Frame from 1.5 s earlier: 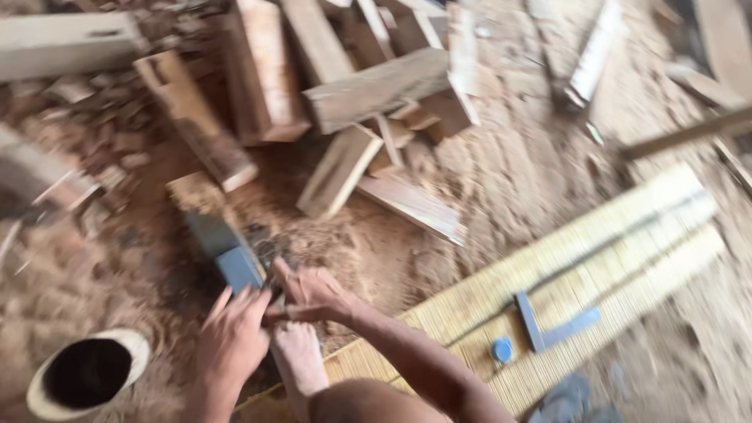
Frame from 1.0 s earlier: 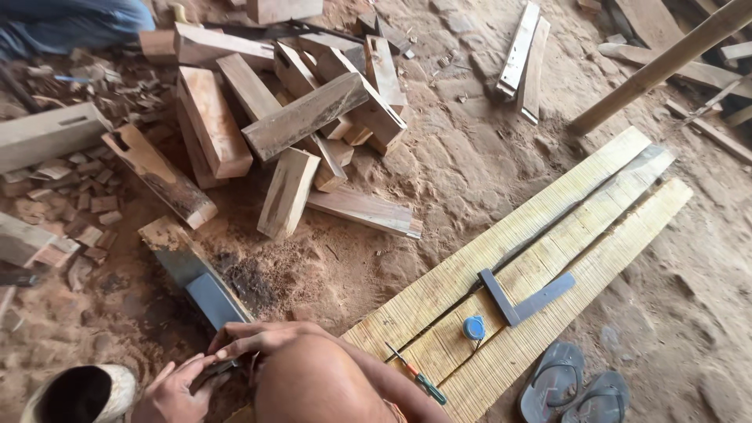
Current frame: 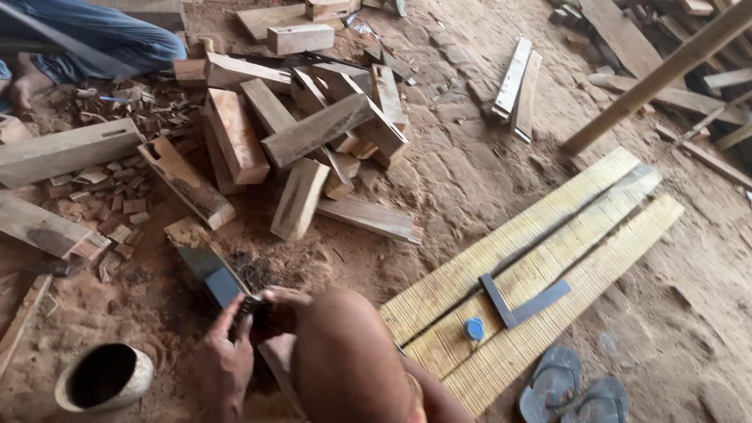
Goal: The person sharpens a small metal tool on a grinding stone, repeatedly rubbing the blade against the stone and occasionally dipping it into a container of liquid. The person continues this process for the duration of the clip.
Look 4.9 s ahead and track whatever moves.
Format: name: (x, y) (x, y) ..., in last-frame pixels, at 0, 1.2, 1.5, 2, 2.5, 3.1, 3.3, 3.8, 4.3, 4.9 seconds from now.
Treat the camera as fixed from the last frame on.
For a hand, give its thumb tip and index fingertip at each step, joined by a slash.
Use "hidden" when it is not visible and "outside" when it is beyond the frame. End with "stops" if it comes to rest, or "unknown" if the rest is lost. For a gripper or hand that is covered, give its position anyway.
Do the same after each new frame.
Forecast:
metal planer blade in sharpening holder: (253, 313) (250, 309) (265, 311) (284, 317) (262, 308) (244, 307) (239, 294) (210, 288) (225, 297) (228, 298)
left hand: (249, 320)/(238, 302) (224, 309)/(222, 303) (238, 314)/(239, 309) (257, 320)/(262, 312) (239, 317)/(241, 309) (214, 315)/(214, 302) (209, 298)/(202, 281) (175, 299)/(163, 289) (193, 299)/(187, 299) (149, 326)/(141, 323)
right hand: (283, 316)/(266, 323) (272, 288)/(255, 312) (288, 291)/(270, 311) (309, 301)/(289, 317) (281, 286)/(261, 304) (263, 284)/(245, 307) (262, 275)/(241, 296) (241, 264)/(214, 283) (250, 275)/(227, 293) (243, 277)/(215, 300)

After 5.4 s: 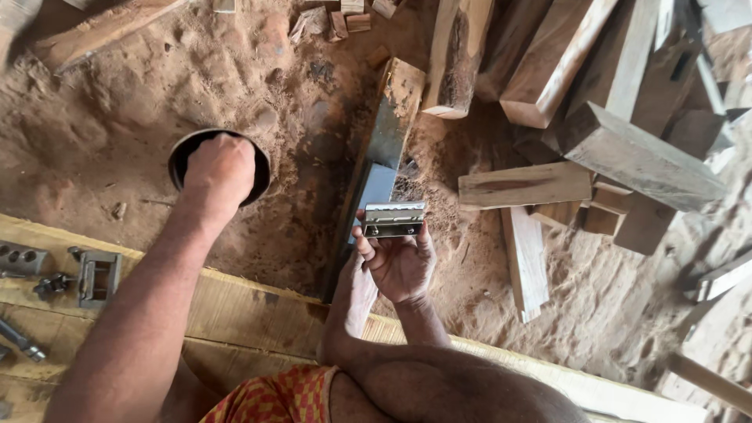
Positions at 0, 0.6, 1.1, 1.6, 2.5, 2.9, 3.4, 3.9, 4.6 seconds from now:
metal planer blade in sharpening holder: (394, 220) (390, 224) (422, 225) (437, 225) (442, 225) (439, 219) (442, 219) (444, 220) (410, 226)
left hand: (243, 157)/(245, 158) (360, 220)/(367, 213) (467, 265)/(444, 210) (361, 284)/(388, 232) (325, 161)/(332, 146) (227, 172)/(233, 180) (350, 202)/(361, 201) (383, 209)/(398, 152) (397, 201)/(401, 175)
right hand: (427, 222)/(378, 205) (420, 225)/(392, 223) (483, 240)/(447, 215) (462, 234)/(442, 222) (468, 239)/(447, 221) (463, 233)/(442, 215) (469, 235)/(448, 217) (472, 236)/(449, 216) (444, 236)/(415, 217)

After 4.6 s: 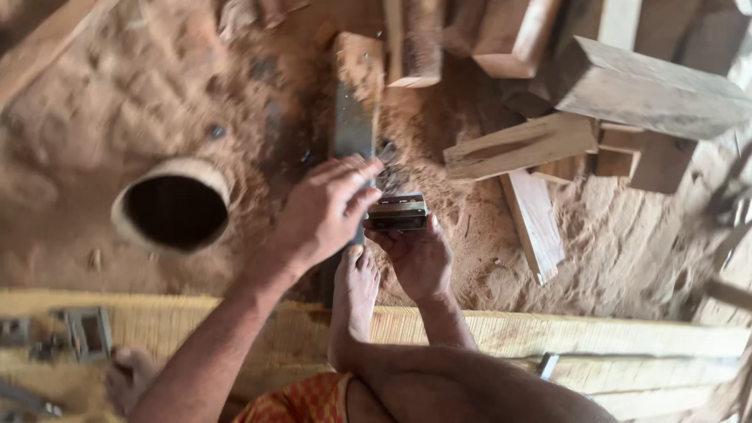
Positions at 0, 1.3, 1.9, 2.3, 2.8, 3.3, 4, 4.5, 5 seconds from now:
metal planer blade in sharpening holder: (397, 213) (386, 218) (359, 214) (361, 212) (390, 201) (452, 227) (456, 227) (453, 230) (476, 236)
left hand: (374, 193)/(374, 163) (372, 203)/(383, 189) (351, 193)/(358, 180) (348, 196)/(362, 186) (372, 190)/(391, 167) (429, 203)/(460, 183) (414, 198)/(428, 175) (415, 208)/(438, 182) (432, 206)/(469, 186)
right hand: (436, 217)/(401, 203) (409, 223)/(382, 204) (376, 223)/(366, 209) (380, 221)/(367, 208) (419, 209)/(398, 189) (493, 248)/(458, 210) (496, 253)/(462, 211) (496, 253)/(461, 211) (518, 268)/(468, 224)

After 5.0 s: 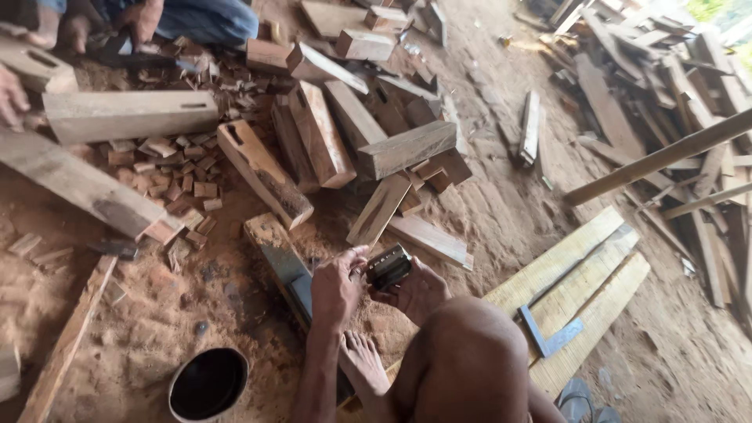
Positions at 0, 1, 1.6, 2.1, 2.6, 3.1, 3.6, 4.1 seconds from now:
metal planer blade in sharpening holder: (388, 267) (359, 263) (355, 262) (330, 287) (324, 308) stops
left hand: (356, 272)/(364, 247) (332, 272)/(342, 249) (326, 273)/(336, 253) (315, 289)/(319, 274) (310, 304)/(311, 293) (313, 311)/(313, 298) (307, 321)/(307, 308) (308, 317)/(308, 305)
right hand: (416, 263)/(378, 264) (384, 248)/(356, 255) (378, 250)/(355, 254) (350, 275)/(329, 283) (343, 295)/(317, 301) (347, 299)/(322, 310) stops

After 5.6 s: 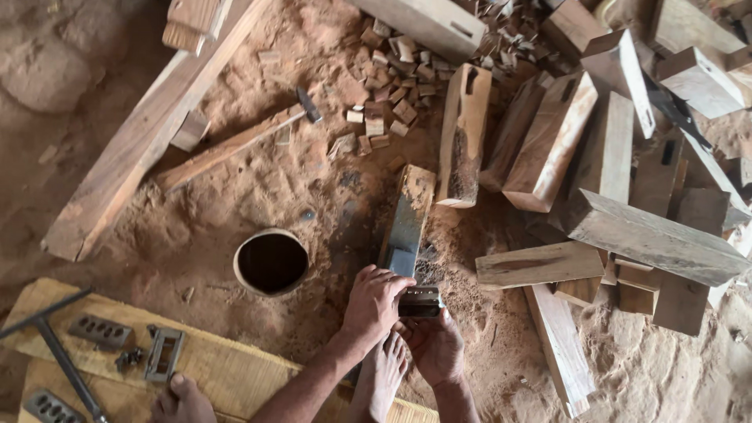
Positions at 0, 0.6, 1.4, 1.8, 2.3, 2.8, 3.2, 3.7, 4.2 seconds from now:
metal planer blade in sharpening holder: (419, 302) (419, 304) (413, 308) (402, 309) stops
left hand: (402, 292)/(411, 283) (400, 295)/(410, 284) (396, 292)/(406, 283) (381, 298)/(393, 289) (386, 290)/(395, 281) (381, 288)/(388, 276) (383, 291)/(392, 285) (381, 291)/(392, 280) (387, 294)/(397, 286)
right hand: (445, 310)/(420, 298) (445, 311)/(420, 300) (440, 313)/(412, 303) (427, 317)/(399, 305) (426, 311)/(396, 303) (424, 307)/(392, 304) (426, 311)/(397, 304) (423, 309)/(395, 304) (428, 313)/(398, 306)

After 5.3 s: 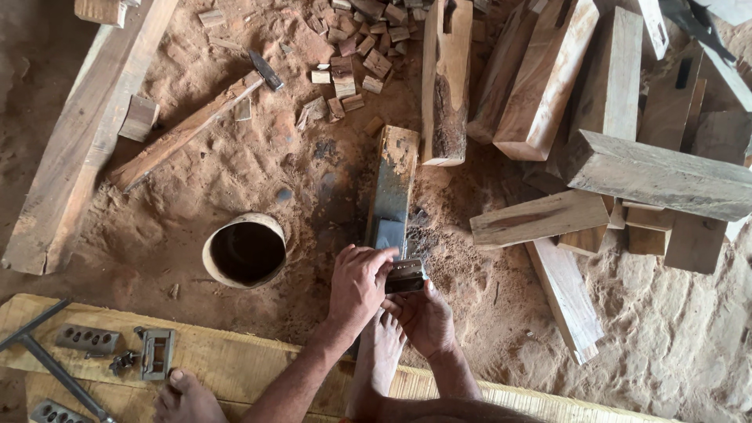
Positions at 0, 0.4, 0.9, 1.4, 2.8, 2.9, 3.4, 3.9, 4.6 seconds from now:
metal planer blade in sharpening holder: (404, 277) (399, 279) (395, 279) (409, 276) (393, 279) (400, 278) (406, 263) (404, 265) (400, 250)
left hand: (386, 266)/(393, 253) (383, 267)/(389, 259) (380, 268)/(384, 260) (391, 266)/(395, 258) (374, 266)/(380, 254) (373, 264)/(377, 251) (396, 308)/(405, 264) (394, 275)/(402, 245) (396, 273)/(404, 241)
right hand: (431, 282)/(400, 274) (427, 283)/(397, 276) (422, 286)/(392, 277) (435, 280)/(407, 273) (419, 285)/(388, 274) (426, 286)/(399, 271) (393, 283)/(405, 248) (389, 275)/(414, 243) (381, 271)/(407, 250)

